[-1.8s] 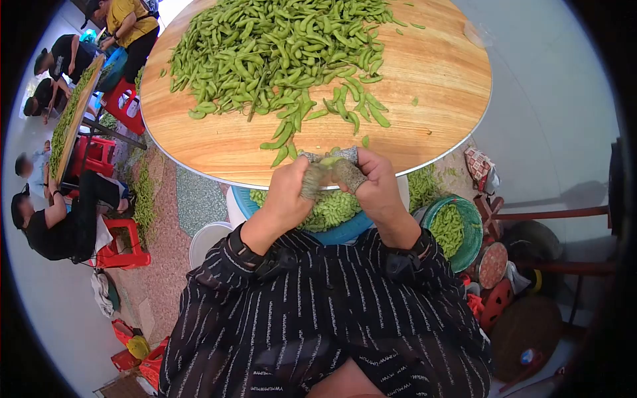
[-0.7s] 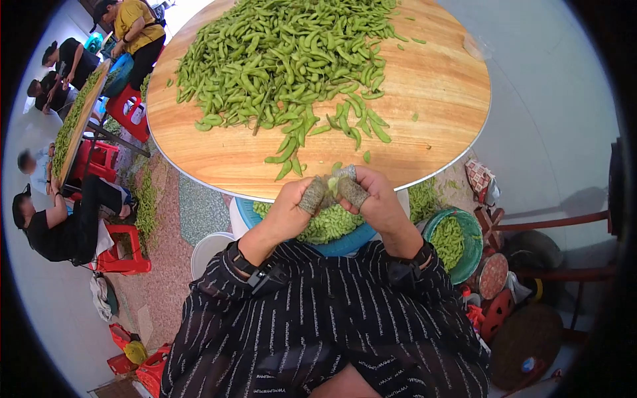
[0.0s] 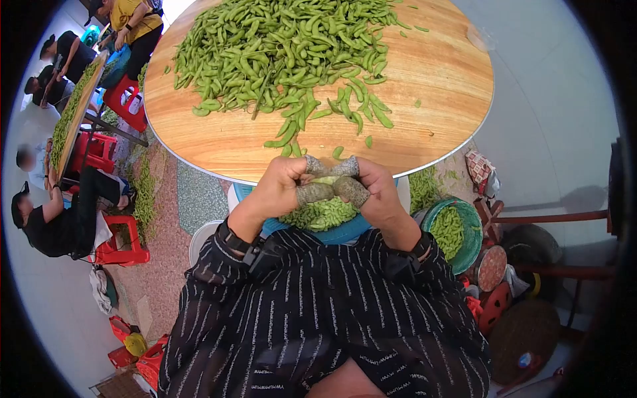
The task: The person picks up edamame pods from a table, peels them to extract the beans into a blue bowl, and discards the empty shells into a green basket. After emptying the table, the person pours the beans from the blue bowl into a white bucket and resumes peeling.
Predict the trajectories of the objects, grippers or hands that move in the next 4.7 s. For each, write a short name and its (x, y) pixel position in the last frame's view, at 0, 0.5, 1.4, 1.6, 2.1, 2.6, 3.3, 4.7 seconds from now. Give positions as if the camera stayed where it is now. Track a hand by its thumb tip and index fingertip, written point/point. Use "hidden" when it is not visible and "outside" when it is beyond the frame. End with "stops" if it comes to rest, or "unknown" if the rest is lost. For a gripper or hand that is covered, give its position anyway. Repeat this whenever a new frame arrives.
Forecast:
green edamame pod: (326, 180) (326, 178) (325, 176) (329, 178) (334, 172) (325, 183) (307, 204) hidden
left hand: (330, 193)/(325, 180) (317, 183)/(320, 169) (315, 197)/(315, 184) (318, 199)/(314, 190) (326, 198)/(326, 183) (323, 200)/(319, 189) (306, 205)/(314, 196) (303, 253)/(306, 250)
right hand: (338, 184)/(330, 178) (343, 185)/(332, 170) (336, 186)/(330, 185) (335, 191)/(328, 187) (333, 186)/(328, 183) (329, 196)/(324, 188) (324, 211)/(323, 203) (409, 152)/(407, 144)

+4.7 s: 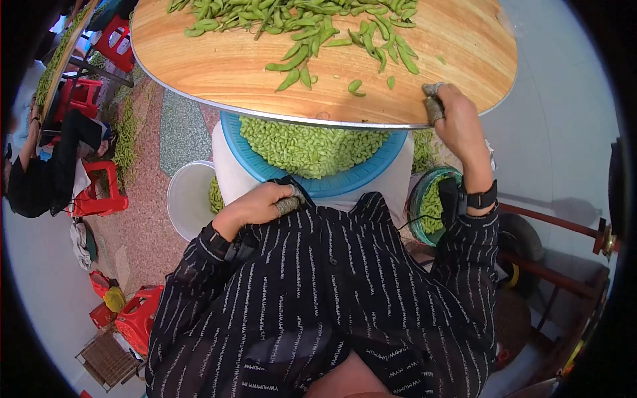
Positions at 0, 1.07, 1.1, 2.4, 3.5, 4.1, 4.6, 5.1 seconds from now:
green edamame pod: hidden hidden hidden hidden hidden (351, 77) (347, 104) (350, 110)
left hand: (296, 202)/(299, 198) (314, 157)/(312, 152) (313, 157)/(311, 152) (258, 188)/(263, 181) (323, 26)/(328, 13) (343, 92)/(349, 68) (326, 134)/(331, 109) (336, 131)/(338, 115)
right hand: (436, 104)/(435, 94) (393, 151)/(393, 136) (394, 150)/(394, 134) (393, 100)/(389, 86) (378, 109)/(382, 86) (368, 85)/(361, 83) (364, 129)/(353, 120) (361, 128)/(354, 114)

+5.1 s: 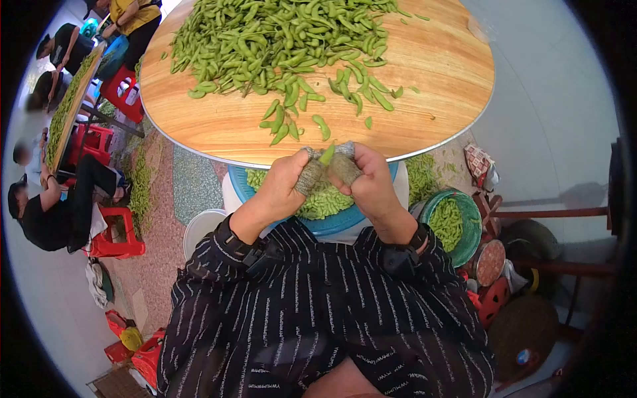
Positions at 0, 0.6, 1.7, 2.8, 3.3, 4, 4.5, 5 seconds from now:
blue plastic bowl of shelled beans: (318, 199) (318, 199) (312, 189) (315, 195) (304, 194) (312, 195) (298, 198) (315, 201)
green edamame pod: (327, 155) (316, 171) hidden hidden hidden hidden hidden hidden
left hand: (318, 175)/(319, 161) (304, 161)/(315, 167) (272, 167)/(276, 154) (248, 197)/(245, 190) (249, 198)/(239, 192) (283, 151)/(282, 134) (274, 147)/(275, 129) (290, 176)/(296, 158)
right hand: (338, 169)/(330, 158) (326, 182)/(321, 168) (445, 202)/(443, 192) (400, 187)/(398, 181) (371, 154)/(369, 145) (369, 159)/(367, 145) (308, 173)/(301, 163) (323, 173)/(318, 161)

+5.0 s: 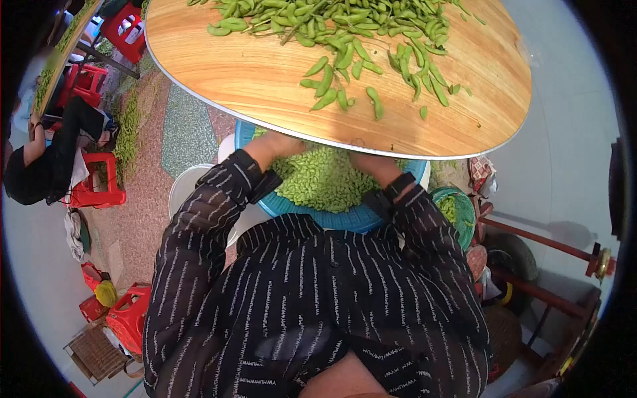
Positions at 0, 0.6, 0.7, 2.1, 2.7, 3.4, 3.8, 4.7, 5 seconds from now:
green edamame pod: hidden hidden hidden (431, 126) (415, 139) (416, 142) (405, 146) (367, 184) hidden
left hand: (309, 145)/(319, 125) (318, 170)/(331, 150) (313, 167)/(325, 151) (423, 130)/(418, 114) (402, 150)/(406, 126) (407, 150)/(408, 133) (378, 153)/(392, 140) (363, 189)/(362, 188) (344, 207)/(355, 193)
right hand: (348, 149)/(344, 134) (375, 178)/(372, 175) (385, 175)/(383, 170) (439, 160)/(433, 143) (418, 159)/(415, 152) (411, 154)/(407, 148) (407, 161)/(403, 155) (380, 196)/(385, 191) (441, 204)/(443, 195)

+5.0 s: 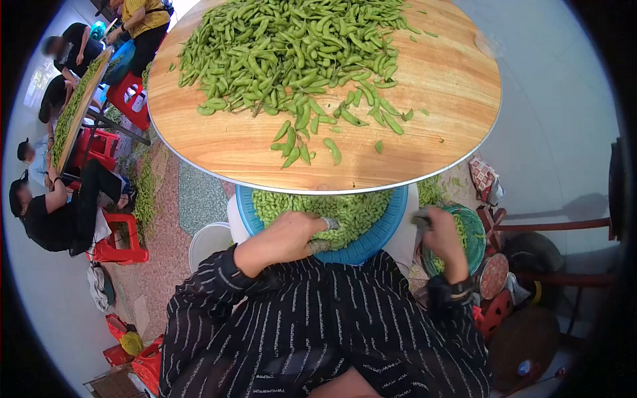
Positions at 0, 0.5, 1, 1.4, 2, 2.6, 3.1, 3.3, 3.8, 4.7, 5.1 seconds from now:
green edamame pod: hidden hidden hidden (307, 83) (352, 145) (355, 156) (332, 173) (336, 172) (342, 182) (335, 183) (339, 197)
left hand: (321, 242)/(329, 228) (296, 112)/(306, 108) (300, 95)/(301, 87) (299, 100)/(298, 92) (335, 160)/(333, 151) (325, 181)/(333, 163) (314, 167)/(324, 170) (326, 179)/(328, 182) (324, 185)/(329, 186) (330, 190)/(324, 186) (327, 199)/(329, 201)
right hand: (421, 223)/(421, 215) (440, 215)/(442, 206) (369, 178)/(367, 158) (360, 162)/(355, 140) (352, 176)/(346, 166) (352, 177)/(346, 170) (335, 189)/(333, 184) (338, 193)/(330, 184) (340, 194)/(329, 182) (338, 194)/(335, 187) (338, 211)/(334, 198)

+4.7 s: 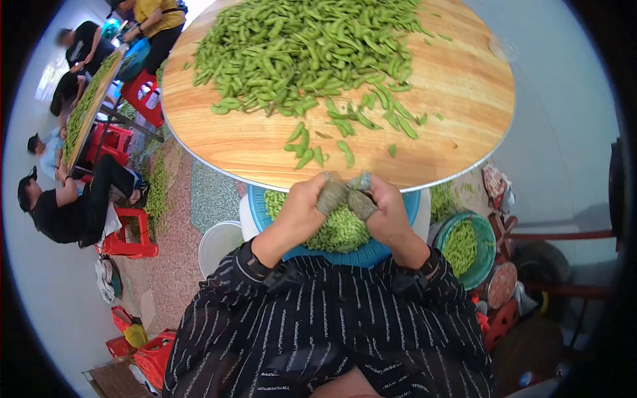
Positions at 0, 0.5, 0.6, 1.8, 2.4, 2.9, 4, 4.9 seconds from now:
green edamame pod: (347, 186) (351, 200) (344, 196) (343, 199) (342, 201) hidden hidden hidden
left hand: (342, 193)/(337, 189) (339, 202)/(341, 203) (338, 197)/(340, 198) (337, 218)/(340, 199) (334, 217)/(341, 196) (313, 232)/(322, 217) (304, 66)/(299, 58) (337, 185)/(344, 164)
right hand: (350, 197)/(347, 190) (350, 214)/(346, 201) (352, 216)/(351, 200) (351, 213)/(347, 204) (349, 219)/(347, 209) (467, 228)/(477, 213) (400, 188)/(394, 176) (372, 181)/(364, 183)

